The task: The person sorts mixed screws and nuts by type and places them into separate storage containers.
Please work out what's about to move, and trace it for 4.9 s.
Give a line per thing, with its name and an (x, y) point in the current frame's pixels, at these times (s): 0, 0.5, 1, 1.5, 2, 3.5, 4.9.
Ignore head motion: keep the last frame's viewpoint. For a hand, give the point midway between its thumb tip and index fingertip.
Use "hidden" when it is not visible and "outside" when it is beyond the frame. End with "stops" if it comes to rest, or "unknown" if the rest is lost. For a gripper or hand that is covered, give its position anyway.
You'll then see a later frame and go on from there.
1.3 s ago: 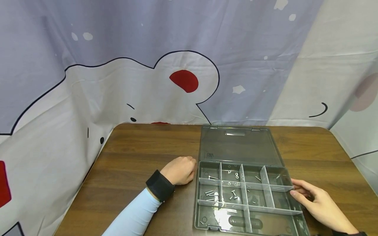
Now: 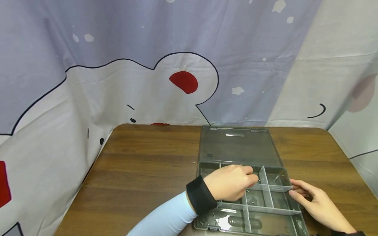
left hand: (242, 182) (259, 190) (269, 201) (231, 183) (206, 162) (190, 162) (236, 178)

